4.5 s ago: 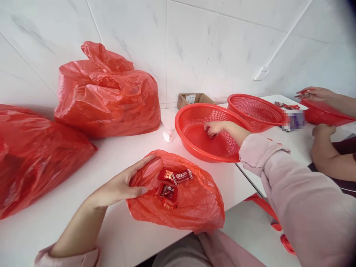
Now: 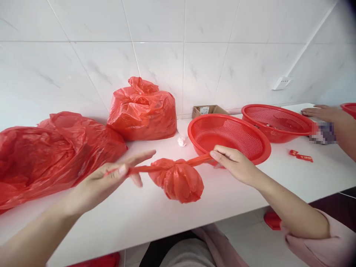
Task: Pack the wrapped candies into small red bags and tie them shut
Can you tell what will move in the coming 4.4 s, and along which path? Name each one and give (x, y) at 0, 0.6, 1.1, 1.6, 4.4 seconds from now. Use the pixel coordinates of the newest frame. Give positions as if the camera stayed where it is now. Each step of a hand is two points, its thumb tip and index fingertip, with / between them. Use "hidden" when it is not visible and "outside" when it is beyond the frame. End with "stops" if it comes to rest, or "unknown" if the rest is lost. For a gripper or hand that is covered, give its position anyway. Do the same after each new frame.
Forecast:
small red plastic bag: (178, 180) (168, 193) (173, 169) (164, 195) hidden
left hand: (133, 164)/(144, 186) (165, 160)/(173, 163) (164, 171)/(166, 169) (168, 166)/(167, 158) (46, 141)/(45, 153)
right hand: (212, 154)/(217, 164) (172, 152)/(165, 147) (182, 177)/(183, 176) (169, 175)/(171, 167) (180, 189)/(179, 193)

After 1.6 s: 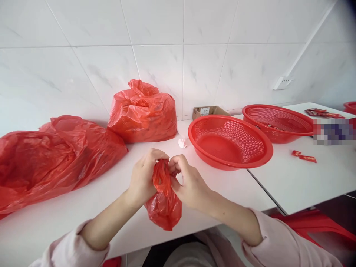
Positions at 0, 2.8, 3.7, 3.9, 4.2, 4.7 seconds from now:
small red plastic bag: hidden hidden hidden (167, 166) (175, 172) (192, 189)
left hand: (168, 169)/(167, 161) (48, 145)/(46, 157) unknown
right hand: (169, 178)/(171, 170) (181, 192)/(180, 196) (169, 175)/(172, 155) (194, 164)/(191, 162) (202, 161)/(198, 159) (203, 163)/(202, 162)

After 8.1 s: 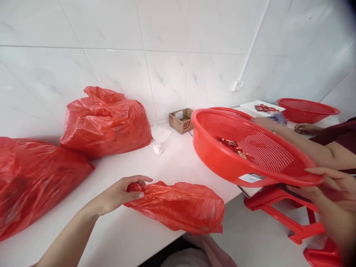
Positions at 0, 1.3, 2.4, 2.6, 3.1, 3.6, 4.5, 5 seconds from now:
small red plastic bag: (181, 206) (158, 194) (172, 200) (164, 194) (156, 183) (147, 187) (153, 181) (151, 185)
dark red wrapped candy: hidden (182, 139) (186, 139) (179, 136) (163, 181) (159, 183) (149, 176) (149, 176)
red and gold wrapped candy: hidden hidden hidden hidden (179, 140) (179, 140) (181, 138) (149, 179)
left hand: (146, 192)/(152, 183) (126, 172)/(130, 168) (145, 192)/(149, 180) (138, 184)/(145, 174) (135, 189)/(141, 171) (123, 185)/(129, 166) (126, 183)/(131, 165) (127, 183)/(131, 165)

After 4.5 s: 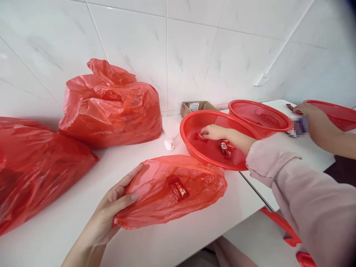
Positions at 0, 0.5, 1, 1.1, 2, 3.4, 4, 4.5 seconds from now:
small red plastic bag: (172, 190) (171, 195) (172, 195) stops
red and gold wrapped candy: (200, 136) (170, 204) stops
dark brown wrapped candy: hidden hidden (223, 150) (221, 150) (179, 182) stops
orange-red wrapped candy: hidden hidden hidden hidden hidden hidden (209, 157) (177, 203)
right hand: (203, 139)/(201, 138) (186, 165)/(179, 164) (226, 160)/(222, 153) (226, 159)/(221, 154) (203, 152)/(200, 156) unknown

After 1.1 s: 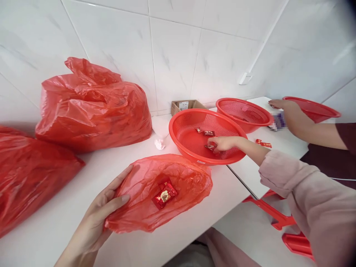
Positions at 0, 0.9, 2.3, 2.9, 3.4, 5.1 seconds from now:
dark brown wrapped candy: (211, 146) (171, 180) stops
orange-red wrapped candy: hidden hidden hidden (198, 154) (167, 200) (167, 200)
red wrapped candy with yellow print: hidden hidden hidden hidden (213, 136) (171, 189)
right hand: (214, 154)/(210, 150) (190, 149)/(188, 153) unknown

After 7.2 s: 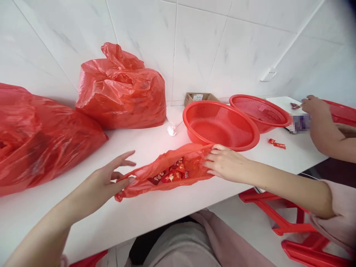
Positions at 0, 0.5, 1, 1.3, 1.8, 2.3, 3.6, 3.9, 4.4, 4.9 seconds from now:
small red plastic bag: (167, 172) (160, 170) (155, 166) (133, 154) (139, 154) (145, 166) (167, 179) (167, 177) (174, 181) (171, 189)
left hand: (137, 180)/(136, 156) (76, 118)/(74, 135) (89, 121)/(52, 143) (22, 65)/(21, 93) (155, 118)/(161, 106) (135, 88)/(146, 120) (158, 145)/(174, 132) (125, 154)/(134, 153) (164, 170)/(169, 176) (164, 194)/(171, 186)
right hand: (205, 170)/(205, 168) (221, 138)/(210, 138) (230, 102)/(221, 108) (220, 98)/(217, 100) (155, 92)/(133, 90) (169, 170)/(164, 166) (171, 146)/(167, 156) (203, 158)/(202, 167) (187, 157)/(179, 157) (182, 171)/(177, 170)

